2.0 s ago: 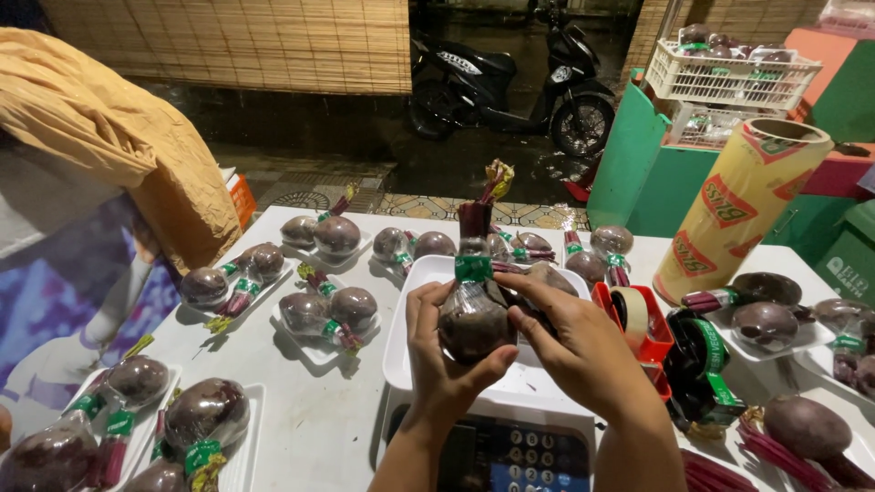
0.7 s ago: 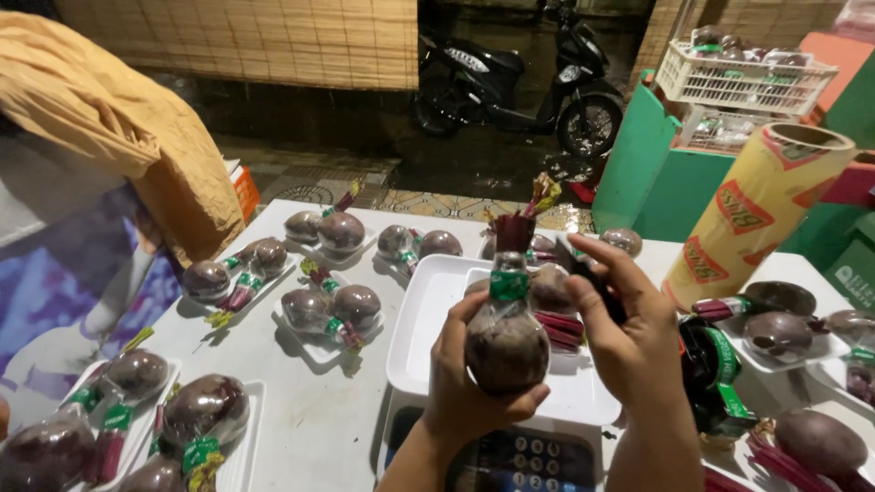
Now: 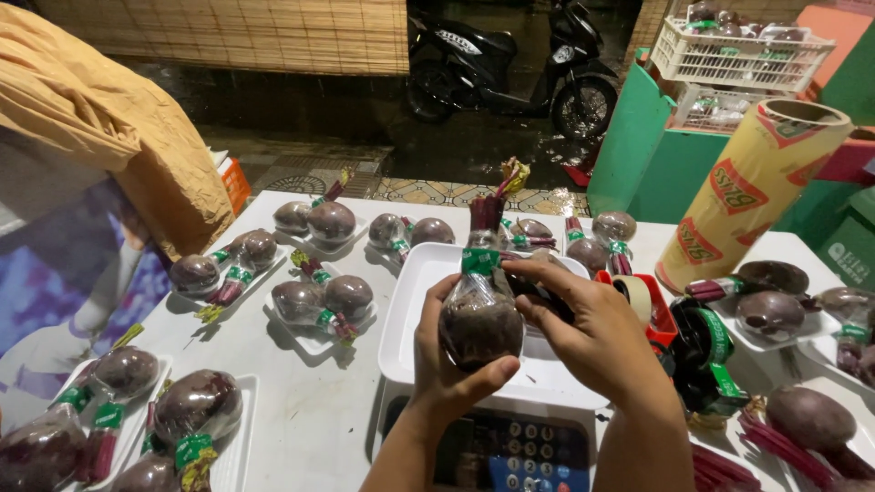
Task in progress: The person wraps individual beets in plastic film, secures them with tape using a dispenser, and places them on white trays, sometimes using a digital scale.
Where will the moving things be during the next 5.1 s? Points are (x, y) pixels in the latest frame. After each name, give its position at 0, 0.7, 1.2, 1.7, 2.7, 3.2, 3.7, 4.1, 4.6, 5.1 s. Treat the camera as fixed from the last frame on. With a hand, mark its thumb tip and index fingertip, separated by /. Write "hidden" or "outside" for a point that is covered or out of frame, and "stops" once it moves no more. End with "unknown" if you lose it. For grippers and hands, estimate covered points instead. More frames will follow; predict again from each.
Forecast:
beet with red stalks: (480, 314) (478, 318) (479, 315) (512, 333) (505, 328) (483, 316) (496, 320) (487, 316) (485, 309) (497, 318)
black utility knife: (539, 292) (530, 285) (532, 279) (569, 259) (542, 275) (597, 276) (547, 277) (532, 286) (557, 283) (537, 274)
strip of green tape: (480, 261) (479, 260) (480, 258) (517, 279) (512, 276) (482, 262) (495, 271) (487, 267) (481, 264) (495, 274)
clear plastic film wrap: (480, 298) (479, 301) (481, 298) (513, 317) (506, 313) (483, 300) (495, 306) (487, 302) (484, 295) (497, 304)
left hand: (510, 362)/(471, 279) (509, 361)/(469, 280) (512, 357)/(471, 280) (539, 371)/(495, 294) (533, 376)/(498, 295) (519, 363)/(471, 282) (529, 350)/(476, 286) (522, 338)/(469, 283) (520, 337)/(462, 281) (532, 343)/(485, 291)
right hand: (519, 302)/(504, 267) (526, 302)/(504, 258) (523, 293)/(513, 247) (551, 258)/(552, 221) (542, 282)/(531, 274) (570, 263)/(551, 241) (527, 280)/(524, 290) (525, 303)/(517, 306) (509, 275)/(517, 265) (528, 301)/(528, 294)

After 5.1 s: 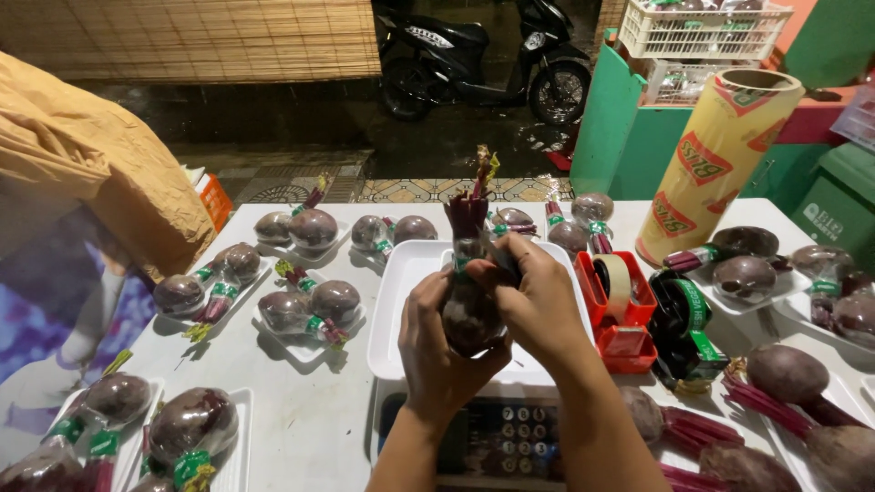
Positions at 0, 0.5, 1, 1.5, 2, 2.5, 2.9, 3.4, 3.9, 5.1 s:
beet with red stalks: (469, 306) (460, 261) (494, 295) (454, 300) (502, 325) (482, 316) (479, 312) (427, 351) (457, 318) (433, 296)
black utility knife: (506, 260) (457, 306) (582, 261) (496, 312) (585, 298) (588, 299) (655, 294) (629, 293) (799, 315) (523, 262)
strip of green tape: (465, 264) (486, 261) (510, 258) (527, 258) (547, 257) (525, 265) (601, 240) (586, 228) (671, 280) hidden
clear plastic film wrap: (468, 292) (460, 258) (499, 284) (464, 280) (505, 309) (487, 300) (485, 296) (436, 327) (471, 307) (449, 287)
left hand: (506, 328)/(454, 281) (444, 311)/(441, 295) (480, 346)/(436, 255) (498, 327)/(443, 277) (458, 322)/(498, 273) (507, 357)/(478, 282) (504, 355)/(475, 277) (381, 354)/(448, 314) (465, 356)/(437, 288) (495, 338)/(407, 261)
right hand: (499, 287)/(499, 280) (471, 317)/(466, 318) (538, 254)/(543, 274) (466, 304)/(476, 325) (584, 244)/(574, 265) (579, 251)/(587, 266) (673, 224)/(670, 244) (654, 214)/(626, 238) (810, 259)/(786, 275) (475, 263)/(485, 243)

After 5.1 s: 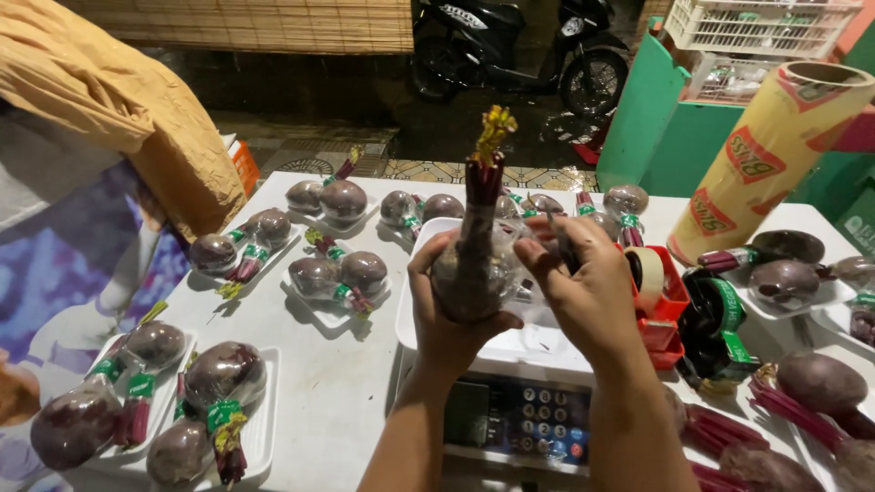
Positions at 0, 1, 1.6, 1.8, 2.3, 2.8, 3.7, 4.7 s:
beet with red stalks: (469, 276) (437, 243) (404, 235) (436, 242) (449, 261) (434, 267) (481, 274) (414, 259)
black utility knife: (565, 249) (487, 319) (593, 281) (544, 264) (545, 258) (547, 279) (558, 269) (551, 250)
clear plastic film wrap: (485, 268) (451, 255) (427, 268) (452, 281) (464, 288) (474, 269) (497, 282) (470, 272)
left hand: (530, 323)/(445, 238) (415, 273)/(416, 270) (377, 260)/(391, 215) (400, 265)/(413, 215) (384, 260)/(466, 224) (393, 267)/(443, 241) (445, 280)/(488, 258) (357, 260)/(420, 232)
right hand: (516, 245)/(526, 226) (482, 325)/(468, 301) (534, 282)/(520, 267) (500, 257)/(500, 223) (512, 249)/(518, 262) (534, 224)/(539, 234) (517, 242)/(544, 271) (505, 246)/(510, 222)

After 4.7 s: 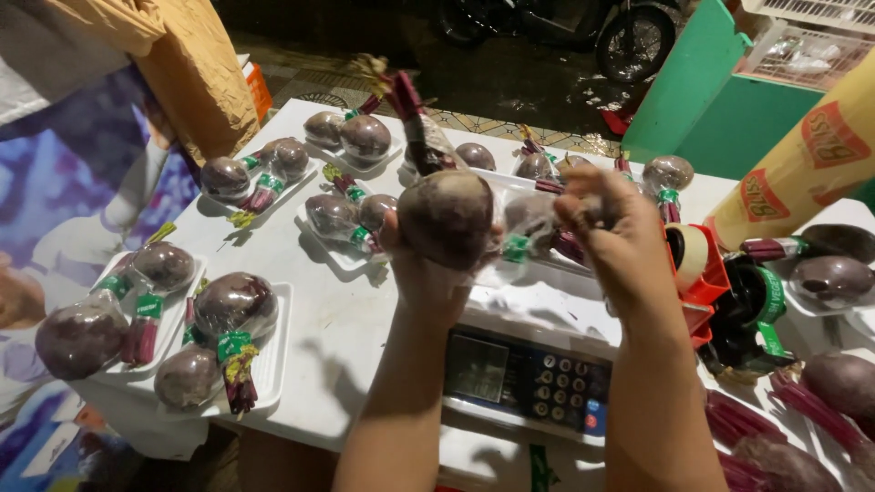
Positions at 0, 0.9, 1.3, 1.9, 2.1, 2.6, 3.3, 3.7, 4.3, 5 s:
beet with red stalks: (444, 212) (483, 307) (494, 336) (516, 415) (602, 428) (787, 487) (618, 452) (429, 427) (364, 435) (413, 425)
black utility knife: (602, 219) (539, 328) (493, 434) outside hidden hidden hidden (473, 433) (485, 403) (467, 409)
clear plastic film wrap: (506, 232) (432, 325) (428, 321) (309, 292) (294, 312) (358, 441) hidden hidden hidden hidden
left hand: (383, 206)/(454, 182) (460, 373)/(447, 308) (439, 375)/(428, 340) (231, 241)/(241, 251) (228, 276)/(223, 300) (367, 415)/(359, 421) (414, 450)/(395, 433) (431, 473)/(437, 435) (371, 477)/(380, 399) (429, 453)/(405, 420)
right hand: (550, 209)/(558, 183) (508, 329)/(494, 279) (530, 347)/(486, 309) (556, 392)/(508, 376) (599, 409)/(603, 423) (715, 448)/(722, 475) (643, 449)/(610, 421) (433, 469)/(432, 388) (471, 419)/(468, 384) (461, 418)/(446, 388)

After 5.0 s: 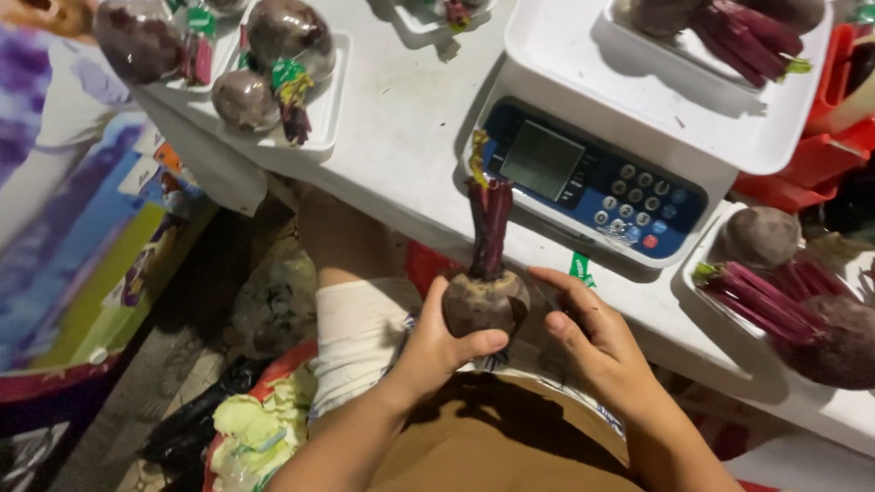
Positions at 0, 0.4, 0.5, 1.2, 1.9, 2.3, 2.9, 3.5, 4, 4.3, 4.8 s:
beet with red stalks: (485, 301) (494, 303) (490, 306) (488, 311) (487, 305) (489, 308) (490, 311) (487, 314) (474, 322) (458, 329) (378, 332)
black utility knife: (558, 303) (550, 304) (545, 307) (538, 310) (535, 304) (534, 305) (533, 306) (539, 309) (534, 311) (523, 311) (540, 304)
left hand: (501, 336)/(473, 291) (490, 327)/(483, 288) (499, 338)/(475, 276) (506, 351)/(474, 277) (514, 352)/(463, 272) (516, 350)/(461, 273) (514, 354)/(464, 275) (512, 355)/(465, 278) (491, 355)/(455, 292) (474, 359)/(440, 304) (384, 367)/(357, 303)
right hand: (552, 313)/(533, 272) (555, 316)/(529, 274) (555, 316)/(534, 278) (543, 321)/(536, 289) (538, 316)/(525, 284) (536, 316)/(527, 288) (536, 315)/(529, 290) (534, 314)/(529, 296) (524, 319)/(530, 281) (549, 308)/(521, 268) (556, 332)/(515, 291)

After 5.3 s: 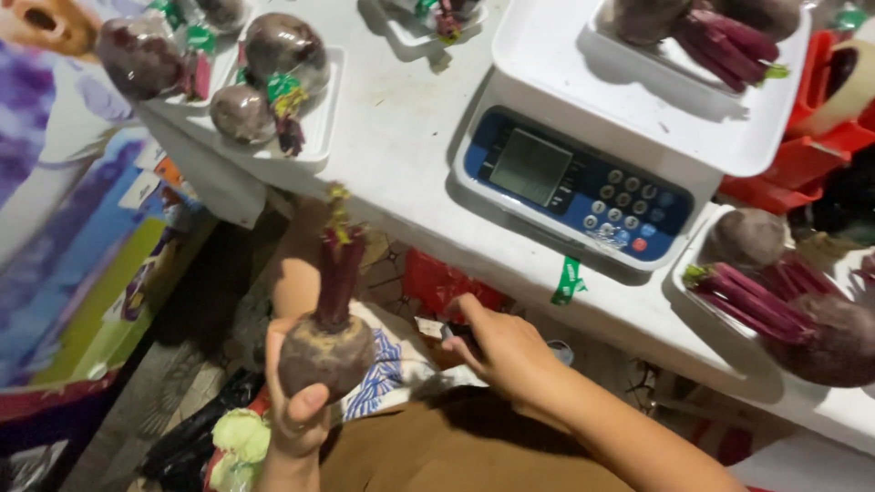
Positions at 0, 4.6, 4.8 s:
beet with red stalks: (327, 353) (290, 291) (308, 313)
black utility knife: (451, 332) (415, 329) (415, 329)
left hand: (322, 391)/(310, 324) (238, 294)/(337, 280) (260, 323)/(337, 288)
right hand: (451, 339)/(460, 313) (519, 335)/(513, 312) (505, 322)/(489, 297)

